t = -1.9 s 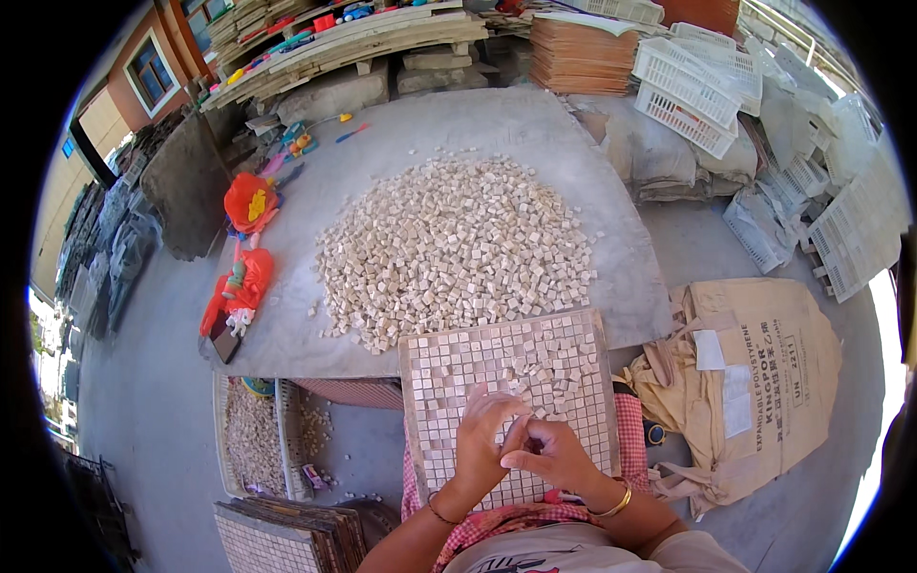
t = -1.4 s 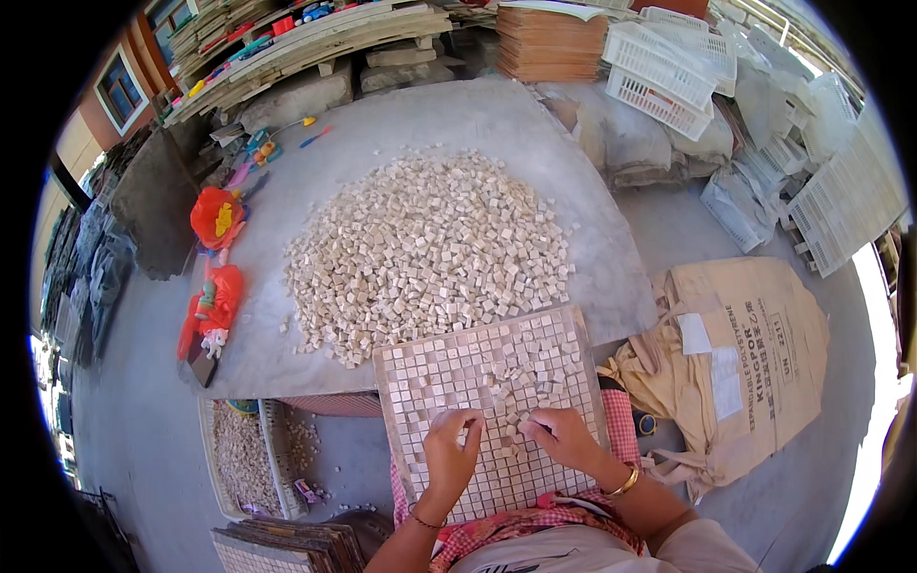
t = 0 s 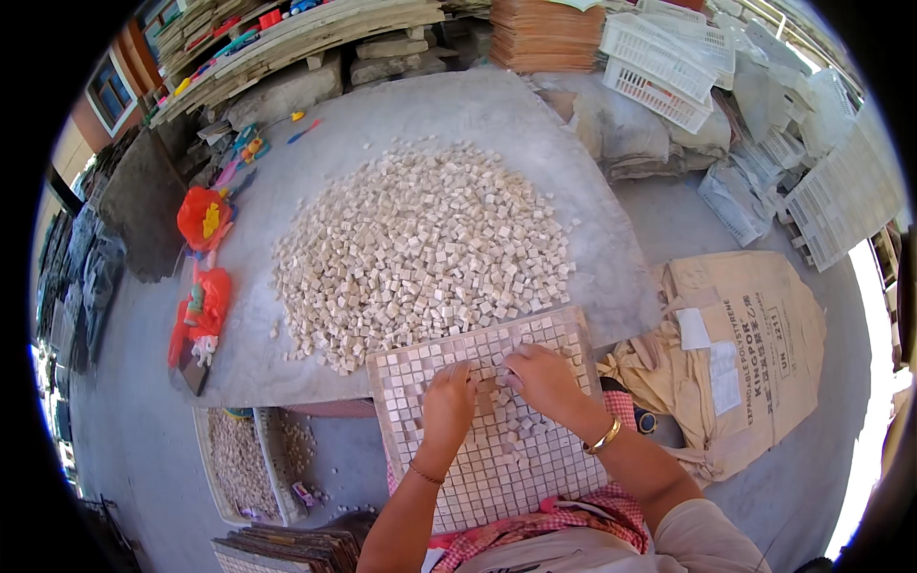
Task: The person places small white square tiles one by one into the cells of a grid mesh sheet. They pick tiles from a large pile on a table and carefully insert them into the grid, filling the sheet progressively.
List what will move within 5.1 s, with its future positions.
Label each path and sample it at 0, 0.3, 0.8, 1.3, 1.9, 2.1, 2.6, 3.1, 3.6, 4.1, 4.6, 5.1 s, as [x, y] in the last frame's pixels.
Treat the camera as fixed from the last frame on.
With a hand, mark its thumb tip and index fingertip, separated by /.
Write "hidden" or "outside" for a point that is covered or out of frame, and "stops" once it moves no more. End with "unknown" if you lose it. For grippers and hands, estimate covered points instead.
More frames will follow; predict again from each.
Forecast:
small white square tile: hidden hidden [486, 368] [448, 389] [452, 373] hidden hidden hidden hidden hidden hidden hidden
left hand: [472, 381]/[468, 371] [474, 385]/[470, 374] [483, 381]/[479, 369] [432, 376]/[443, 371] [453, 386]/[450, 375] [450, 387]/[446, 377] [478, 402]/[478, 391] [489, 401]/[490, 389] [456, 422]/[455, 408] [464, 434]/[462, 420] [460, 438]/[459, 421] [493, 415]/[492, 403]
right hand: [509, 376]/[509, 366] [502, 379]/[506, 373] [524, 381]/[525, 377] [488, 375]/[491, 368] [525, 372]/[518, 367] [513, 384]/[511, 380] [504, 380]/[507, 377] [511, 409]/[515, 398] [508, 394]/[499, 397] [498, 384]/[501, 383] [504, 391]/[506, 387] [513, 411]/[516, 406]

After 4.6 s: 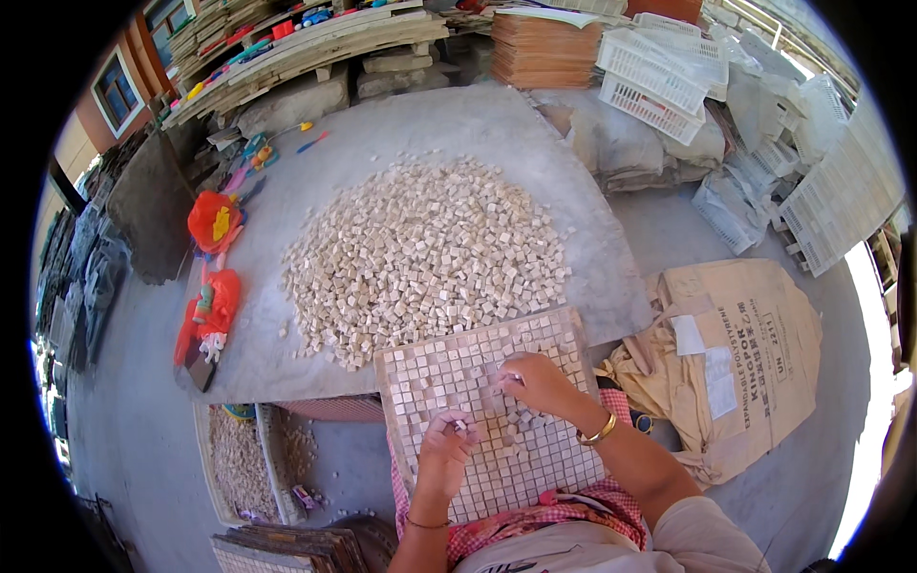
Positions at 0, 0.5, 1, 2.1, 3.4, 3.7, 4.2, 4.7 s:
left hand: [464, 430]/[462, 414] [494, 411]/[494, 400] [481, 408]/[479, 396] [507, 448]/[511, 449] [505, 432]/[507, 413] [498, 414]/[494, 402] [494, 406]/[492, 395] [492, 431]/[491, 421]
right hand: [505, 388]/[507, 384] [514, 406]/[516, 403] [493, 375]/[496, 374] [586, 490]/[579, 475] outside [739, 533]/[732, 527] [630, 453]/[620, 442] [549, 439]/[541, 433]

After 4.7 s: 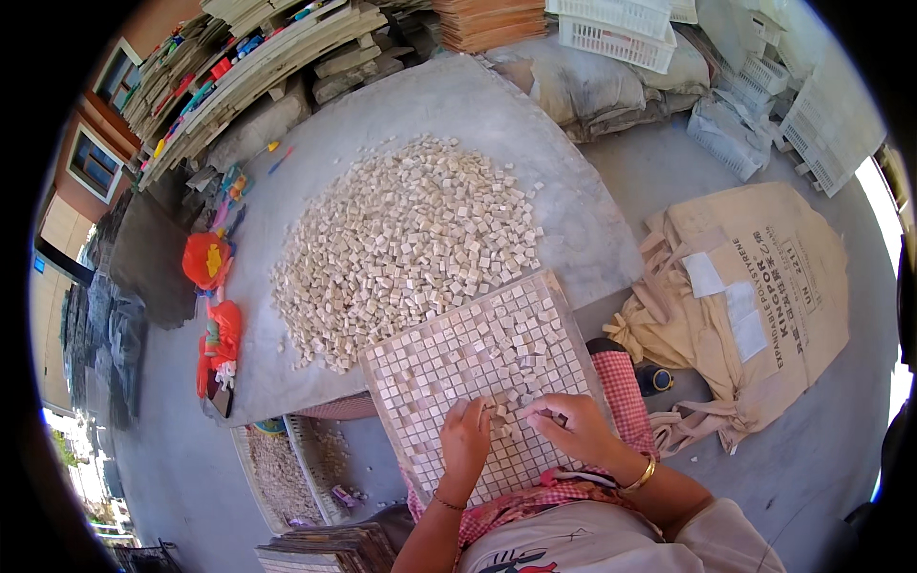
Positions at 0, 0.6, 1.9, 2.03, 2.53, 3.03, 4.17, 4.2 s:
left hand: [488, 412]/[484, 403] [498, 407]/[491, 404] [500, 420]/[503, 402] [494, 426]/[490, 413] [494, 432]/[492, 422] [496, 432]/[498, 424] [506, 406]/[503, 399] [507, 405]/[505, 398]
right hand: [534, 419]/[527, 412] [532, 416]/[531, 410] [542, 424]/[542, 418] [543, 426]/[544, 420] [544, 423]/[545, 419] [534, 406]/[535, 392] [534, 402]/[529, 391] [539, 399]/[533, 387]

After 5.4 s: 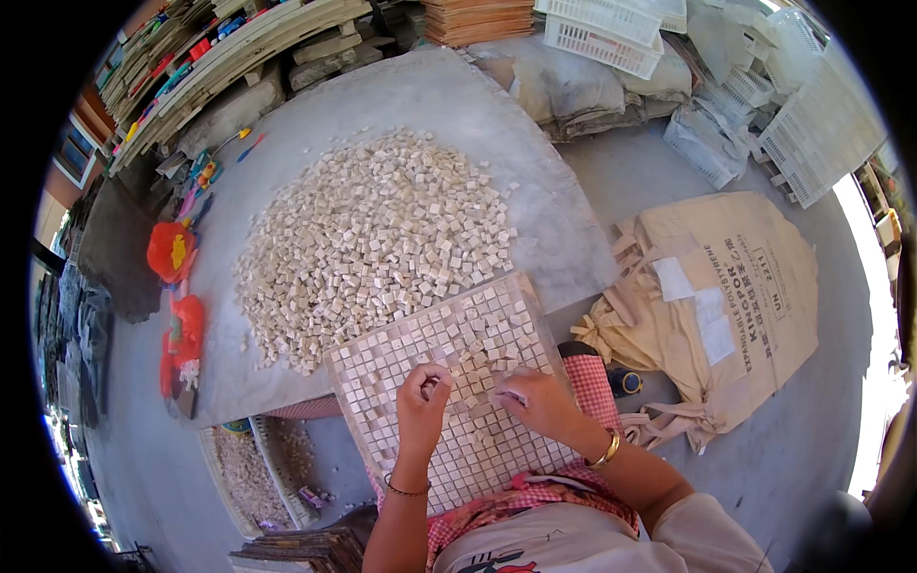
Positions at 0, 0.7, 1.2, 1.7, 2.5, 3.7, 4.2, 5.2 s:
small white square tile: hidden hidden hidden hidden [410, 409] [435, 429] [442, 426] hidden
left hand: [447, 379]/[450, 378] [478, 383]/[476, 370] [446, 371]/[439, 357] [436, 364]/[429, 352] [406, 409]/[404, 406] [433, 434]/[433, 431] [449, 434]/[446, 429] [449, 364]/[446, 355]
right hand: [499, 399]/[502, 391] [485, 402]/[489, 396] [473, 363]/[471, 354] [470, 363]/[472, 360] [465, 345]/[472, 345] [482, 347]/[483, 342] [484, 354]/[483, 345] [460, 360]/[461, 357]

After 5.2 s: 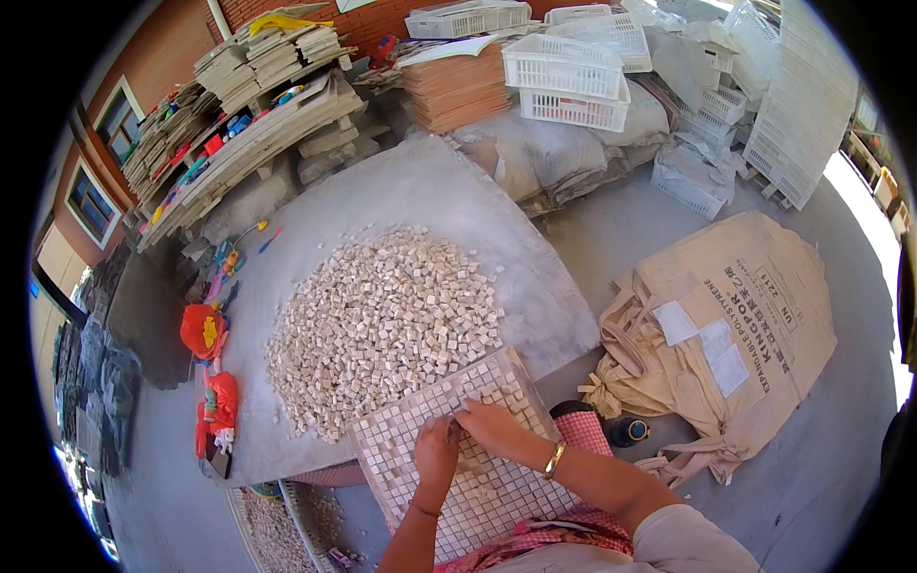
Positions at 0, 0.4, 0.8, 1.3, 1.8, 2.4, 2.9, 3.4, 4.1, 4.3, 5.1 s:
small white square tile: hidden hidden [438, 420] [473, 451] [511, 485] [491, 462] hidden hidden hidden hidden hidden
left hand: [456, 430]/[453, 422] [452, 430]/[444, 425] [446, 425]/[437, 425] [464, 451]/[472, 447] [501, 476]/[508, 473] [490, 460]/[493, 458] [488, 454]/[488, 446] [478, 443]/[472, 434] [466, 426]/[460, 421] [466, 426]/[460, 423] [486, 434]/[484, 431]
right hand: [465, 426]/[467, 423] [465, 423]/[470, 422] [538, 462]/[529, 466] [537, 463]/[528, 460] [503, 425]/[507, 421] [509, 427]/[508, 420] [503, 430]/[506, 423] [569, 427]/[565, 438] [558, 442]/[555, 451] [531, 460]/[533, 458] [511, 434]/[514, 430]

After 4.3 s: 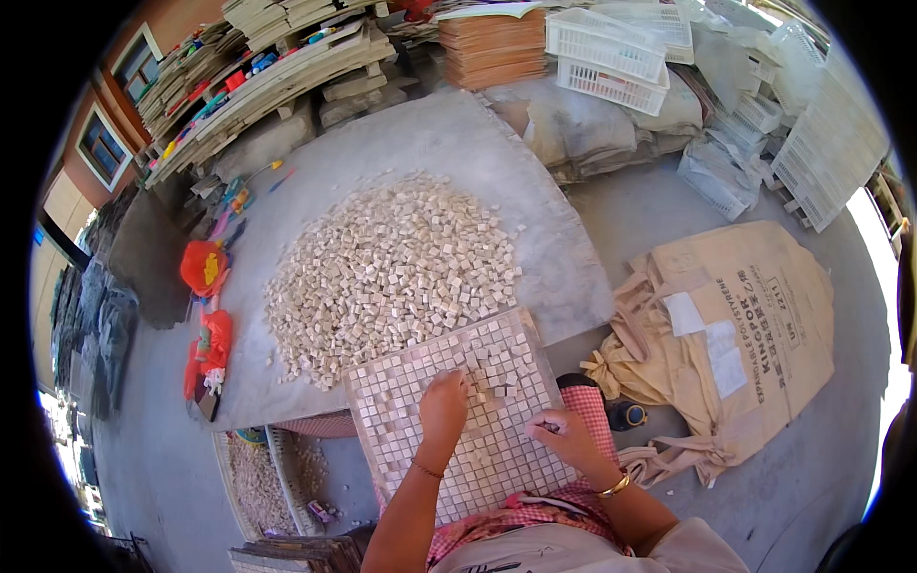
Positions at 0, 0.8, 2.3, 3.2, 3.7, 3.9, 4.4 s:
left hand: [467, 385]/[461, 382] [487, 397]/[485, 393] [452, 360]/[452, 352] [427, 370]/[433, 371] [482, 354]/[480, 338] [482, 351]/[479, 342] [450, 376]/[459, 383]
right hand: [530, 429]/[532, 428] [513, 400]/[516, 395] [524, 415]/[521, 415] [479, 333]/[485, 332] [527, 313]/[520, 316] [513, 319]/[513, 314] [507, 323]/[510, 318]

